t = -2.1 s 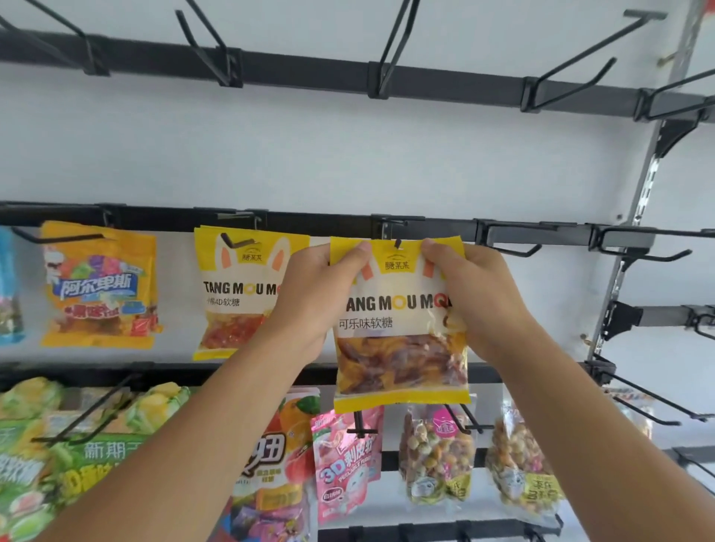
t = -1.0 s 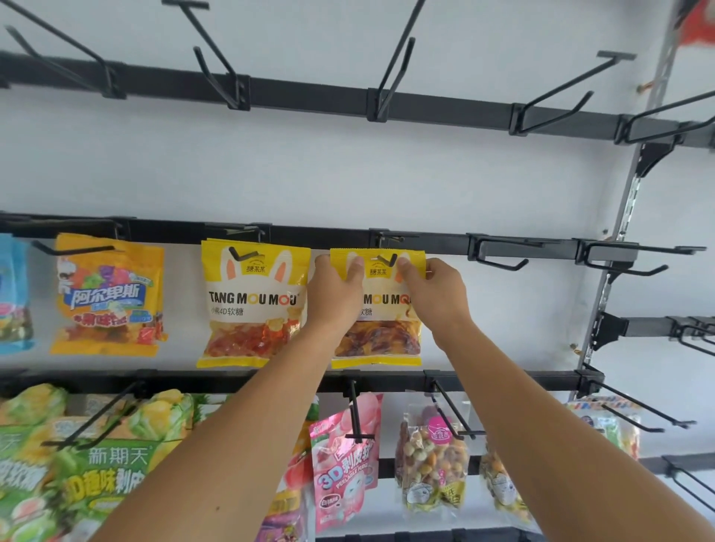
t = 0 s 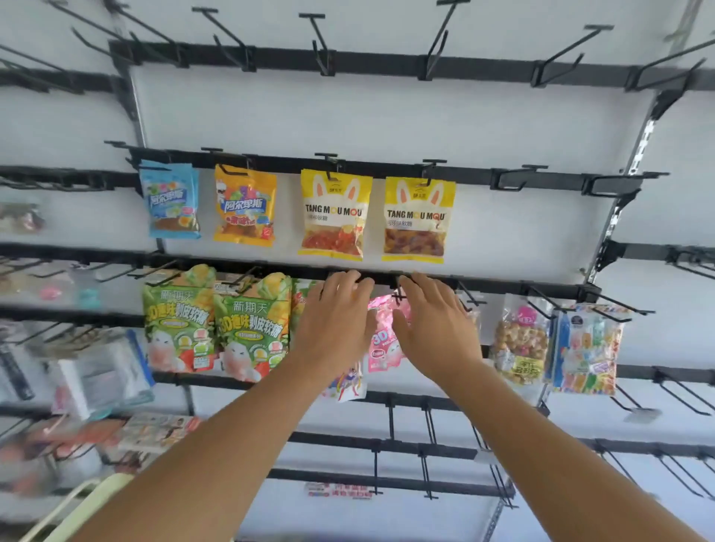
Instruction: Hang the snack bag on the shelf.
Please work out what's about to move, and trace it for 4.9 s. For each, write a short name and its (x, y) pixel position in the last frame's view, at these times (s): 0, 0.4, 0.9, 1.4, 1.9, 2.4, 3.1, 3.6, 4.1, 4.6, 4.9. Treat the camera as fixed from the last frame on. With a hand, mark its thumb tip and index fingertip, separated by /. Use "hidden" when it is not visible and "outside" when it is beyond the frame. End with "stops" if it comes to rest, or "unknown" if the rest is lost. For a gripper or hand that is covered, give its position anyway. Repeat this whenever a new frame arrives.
left hand: (370, 315)/(366, 286) (261, 448)/(255, 425) outside outside outside outside outside outside outside outside outside
right hand: (396, 309)/(402, 277) (284, 456)/(288, 413) outside outside outside outside outside outside outside outside outside

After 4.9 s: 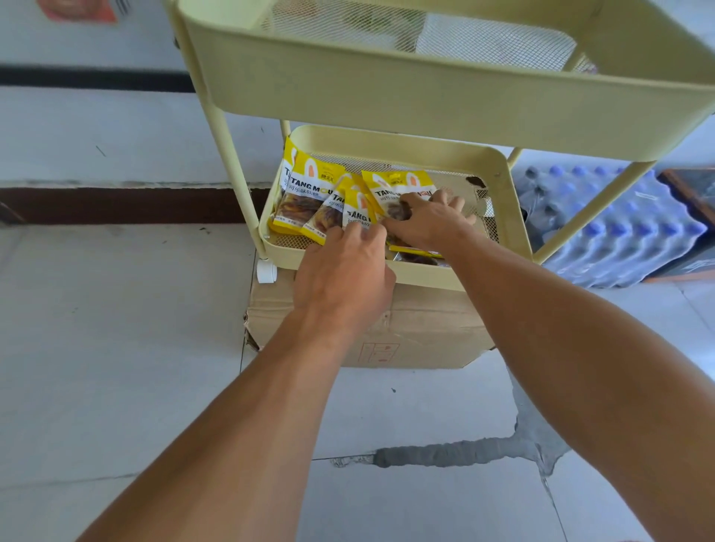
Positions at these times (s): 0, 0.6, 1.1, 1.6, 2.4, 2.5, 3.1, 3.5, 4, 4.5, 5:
yellow cola gummy bag: (402, 199) (416, 199) (410, 211) (431, 321) (612, 509) outside hidden hidden hidden hidden hidden
left hand: (379, 253)/(375, 231) (381, 251)/(373, 228) (413, 208)/(407, 242) (427, 304)/(425, 307) (596, 445)/(611, 468) outside unknown
right hand: (381, 221)/(404, 203) (403, 212)/(426, 200) (419, 263)/(430, 244) (484, 354)/(493, 324) (691, 499)/(655, 498) outside unknown

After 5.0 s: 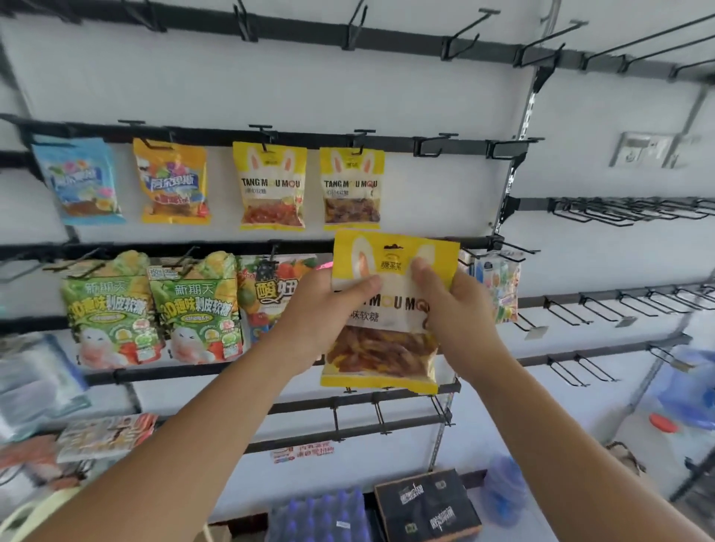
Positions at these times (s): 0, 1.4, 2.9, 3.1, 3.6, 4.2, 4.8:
yellow cola gummy bag: (388, 312) (362, 187) (352, 184) (352, 184) (352, 184) (352, 184) hidden
left hand: (377, 276)/(385, 277) (343, 136)/(347, 162) (330, 201)/(323, 184) (324, 215)/(317, 197) (293, 269)/(286, 247) (152, 509)/(154, 460) outside
right hand: (417, 257)/(404, 285) (380, 141)/(378, 162) (375, 173)/(385, 163) (364, 194)/(366, 188) (328, 265)/(324, 244) (211, 526)/(208, 480) outside

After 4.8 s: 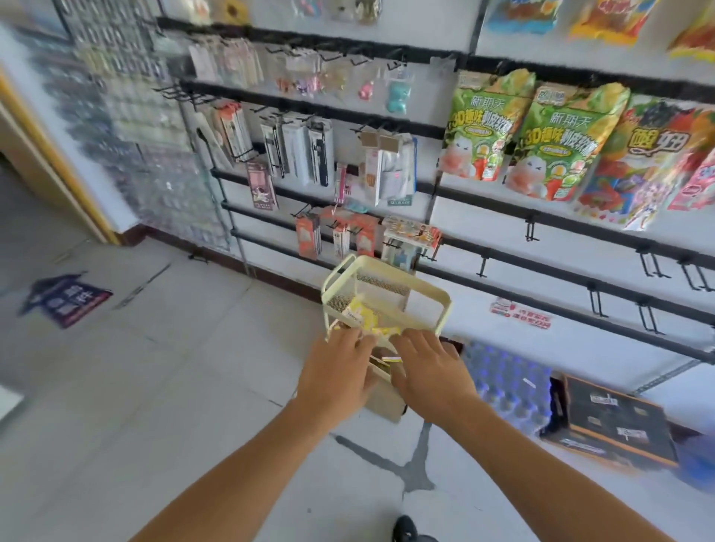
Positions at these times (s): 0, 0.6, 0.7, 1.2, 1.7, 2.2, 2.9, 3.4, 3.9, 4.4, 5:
yellow cola gummy bag: hidden (387, 343) (387, 343) (387, 343) (387, 343) (387, 343) (387, 343) (387, 343) (385, 343) (374, 337) (359, 379)
left hand: (369, 372)/(368, 348) (320, 334)/(321, 313) (318, 330)/(318, 313) (302, 314)/(311, 302) (304, 343)/(313, 334) (320, 367)/(326, 359) (347, 366)/(352, 354) (352, 362)/(355, 351) (353, 360)/(357, 350) (354, 350)/(352, 350) (355, 376)/(355, 373)
right hand: (399, 388)/(396, 352) (333, 344)/(346, 331) (331, 338)/(344, 330) (320, 336)/(336, 328) (319, 359)/(335, 352) (332, 388)/(349, 381) (357, 381)/(369, 372) (372, 351)/(385, 342) (373, 351)/(381, 347) (370, 351)/(372, 345) (356, 386)/(370, 385)

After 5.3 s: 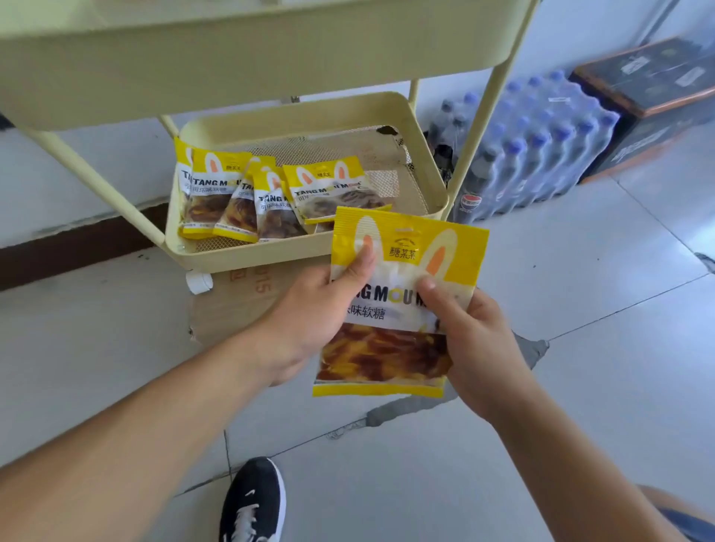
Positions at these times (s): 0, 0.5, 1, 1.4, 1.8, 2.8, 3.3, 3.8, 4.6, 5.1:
yellow cola gummy bag: (397, 303) (436, 363) hidden hidden hidden hidden hidden hidden hidden hidden
left hand: (381, 243)/(402, 269) (431, 306)/(446, 341) unknown
right hand: (422, 279)/(399, 284) (472, 343)/(443, 341) unknown

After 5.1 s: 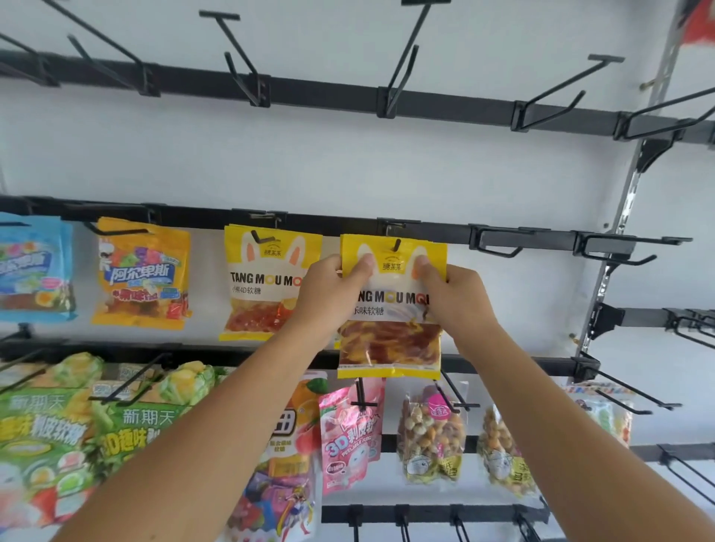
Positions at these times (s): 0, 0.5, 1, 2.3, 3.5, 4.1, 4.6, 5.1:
yellow cola gummy bag: (391, 306) (384, 290) (371, 288) (373, 368) hidden hidden hidden hidden
left hand: (367, 247)/(361, 278) (364, 285)/(341, 263) (358, 286)/(331, 260) outside outside outside outside outside
right hand: (420, 256)/(415, 291) (415, 275)/(421, 271) (412, 282)/(423, 275) outside outside outside unknown

